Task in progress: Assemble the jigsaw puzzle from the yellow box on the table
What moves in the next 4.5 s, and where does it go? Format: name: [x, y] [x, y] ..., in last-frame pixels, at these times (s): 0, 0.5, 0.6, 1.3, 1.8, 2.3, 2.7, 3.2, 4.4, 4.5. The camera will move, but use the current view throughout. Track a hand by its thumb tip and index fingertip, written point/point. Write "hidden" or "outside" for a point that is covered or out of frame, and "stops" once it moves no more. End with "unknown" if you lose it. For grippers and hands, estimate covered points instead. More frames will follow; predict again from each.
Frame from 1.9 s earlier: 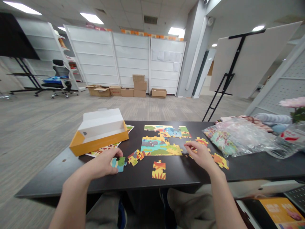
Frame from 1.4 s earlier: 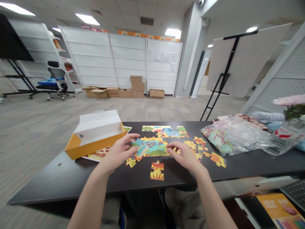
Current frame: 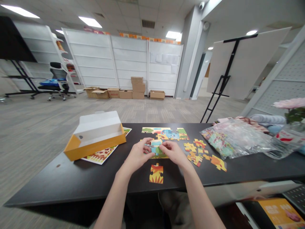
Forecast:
green and blue puzzle piece: [157, 148] [155, 149] [154, 149] [170, 132] [175, 130] [175, 132] [173, 131] [172, 131] [169, 130] [169, 129]
left hand: [154, 154]/[154, 141] [153, 155]/[151, 144] [151, 155]/[151, 143] [151, 153]/[152, 134] [147, 149]/[149, 138] [144, 151]/[147, 141] [147, 151]/[149, 146] [156, 157]/[156, 156] [150, 155]/[150, 153] [149, 155]/[150, 153]
right hand: [160, 145]/[161, 149] [159, 150]/[160, 149] [159, 150]/[161, 148] [171, 129]/[171, 127] [178, 128]/[176, 125] [179, 128]/[176, 126] [177, 131]/[175, 131] [175, 133]/[175, 133] [168, 137]/[168, 131] [169, 136]/[169, 130]

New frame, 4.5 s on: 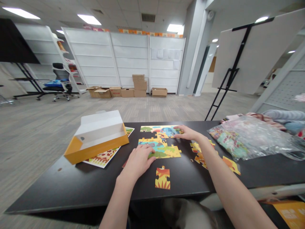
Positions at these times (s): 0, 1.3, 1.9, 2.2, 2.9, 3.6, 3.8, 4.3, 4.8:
yellow tree-trunk puzzle piece: [217, 157] [217, 157] [218, 157] [216, 156] [164, 147] [174, 142] [183, 139] [199, 126] [193, 128]
left hand: [154, 157]/[155, 154] [160, 188]/[163, 167] [162, 186]/[163, 166] [162, 187]/[163, 166] [161, 157]/[160, 141] [154, 152]/[156, 139] [143, 150]/[146, 144] [133, 152]/[136, 149] [130, 156]/[129, 156]
right hand: [174, 136]/[173, 129] [226, 158]/[225, 156] [217, 160]/[216, 154] [215, 153]/[220, 150] [168, 140]/[170, 140] [177, 137]/[178, 137] [183, 134]/[184, 134] [205, 125]/[206, 124] [198, 126]/[199, 124]

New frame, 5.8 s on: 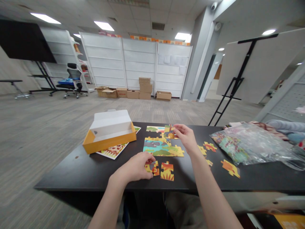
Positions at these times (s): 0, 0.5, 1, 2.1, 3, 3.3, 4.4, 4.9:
yellow tree-trunk puzzle piece: [170, 132] [162, 130] [151, 131] [149, 135] stops
yellow and orange patterned puzzle piece: [209, 163] [209, 163] [209, 163] [209, 163] [209, 163] [209, 163] [204, 161] [202, 158]
left hand: [151, 176]/[155, 163] [151, 153]/[152, 150] [148, 153]/[146, 150] [146, 156]/[146, 152] [146, 156]/[146, 152] [152, 157]/[151, 153] [165, 182]/[166, 164] [166, 173]/[166, 163]
right hand: [173, 129]/[173, 127] [164, 127]/[164, 126] [155, 128]/[154, 127] [150, 135]/[149, 136] [152, 134]/[150, 135] [165, 126]/[163, 127] [203, 163]/[206, 157] [205, 166]/[203, 155]

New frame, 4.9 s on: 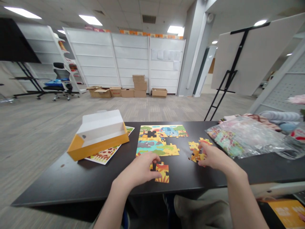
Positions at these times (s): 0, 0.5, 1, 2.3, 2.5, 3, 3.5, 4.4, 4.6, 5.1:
yellow and orange patterned puzzle piece: [198, 156] [171, 157] [159, 147] [151, 134] stops
left hand: [160, 175]/[160, 164] [166, 155]/[166, 147] [156, 149]/[155, 147] [143, 152]/[143, 148] [144, 152]/[143, 149] [144, 152]/[144, 150] [145, 152]/[145, 150] [143, 155]/[142, 154] [143, 155]/[141, 154] [139, 184]/[143, 166]
right hand: [201, 163]/[199, 151] [171, 150]/[171, 149] [165, 146]/[166, 139] [157, 131]/[154, 130] [155, 130]/[152, 130] [154, 136]/[151, 135] [156, 133]/[151, 133] [154, 139]/[151, 137] stops

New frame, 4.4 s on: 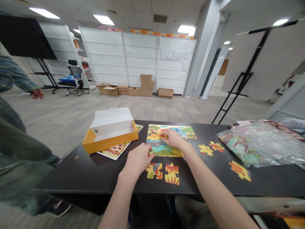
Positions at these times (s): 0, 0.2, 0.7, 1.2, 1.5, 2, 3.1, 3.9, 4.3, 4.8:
yellow, grey and orange animal puzzle piece: [154, 170] [154, 170] [155, 171] [155, 164] [155, 147] [163, 142] [172, 146] [174, 147] [194, 148] [205, 163]
orange puzzle piece with yellow leaves: [172, 174] [172, 174] [172, 174] [172, 174] [172, 174] [172, 174] [172, 174] [172, 174] [172, 174] [178, 170]
left hand: [152, 154]/[151, 152] [153, 154]/[150, 152] [148, 183]/[152, 165] [149, 166]/[151, 161] [150, 145]/[155, 139] [158, 140]/[158, 132] [165, 148]/[168, 142] [165, 148]/[168, 141] [175, 188]/[174, 166] [178, 180]/[179, 160]
right hand: [162, 139]/[160, 137] [162, 138]/[160, 137] [163, 138]/[160, 137] [162, 138]/[161, 137] [161, 133]/[160, 135] [163, 137]/[164, 138] [176, 142]/[176, 143] [178, 143]/[179, 143] [195, 141]/[196, 142] [203, 157]/[206, 158]

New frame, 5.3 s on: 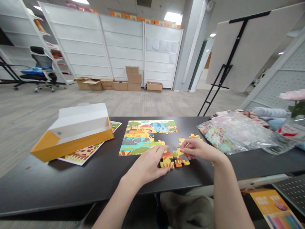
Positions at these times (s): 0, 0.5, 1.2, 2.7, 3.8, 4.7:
yellow, grey and orange animal puzzle piece: [181, 158] [183, 163] stops
orange puzzle piece with yellow leaves: [167, 160] [162, 153] [160, 147] [159, 168] [167, 165] [168, 166]
red-orange and yellow puzzle piece: [195, 137] [195, 137] [195, 137] [193, 132] [173, 146] [181, 146]
left hand: [167, 168]/[170, 148] [163, 163]/[162, 144] [159, 152]/[160, 136] [159, 180]/[162, 155] [164, 172]/[171, 148] [168, 175]/[173, 160]
right hand: [180, 151]/[184, 151] [181, 159]/[185, 159] [183, 157]/[185, 156] [193, 130]/[195, 129] [174, 142]/[176, 140] [182, 143]/[184, 142]

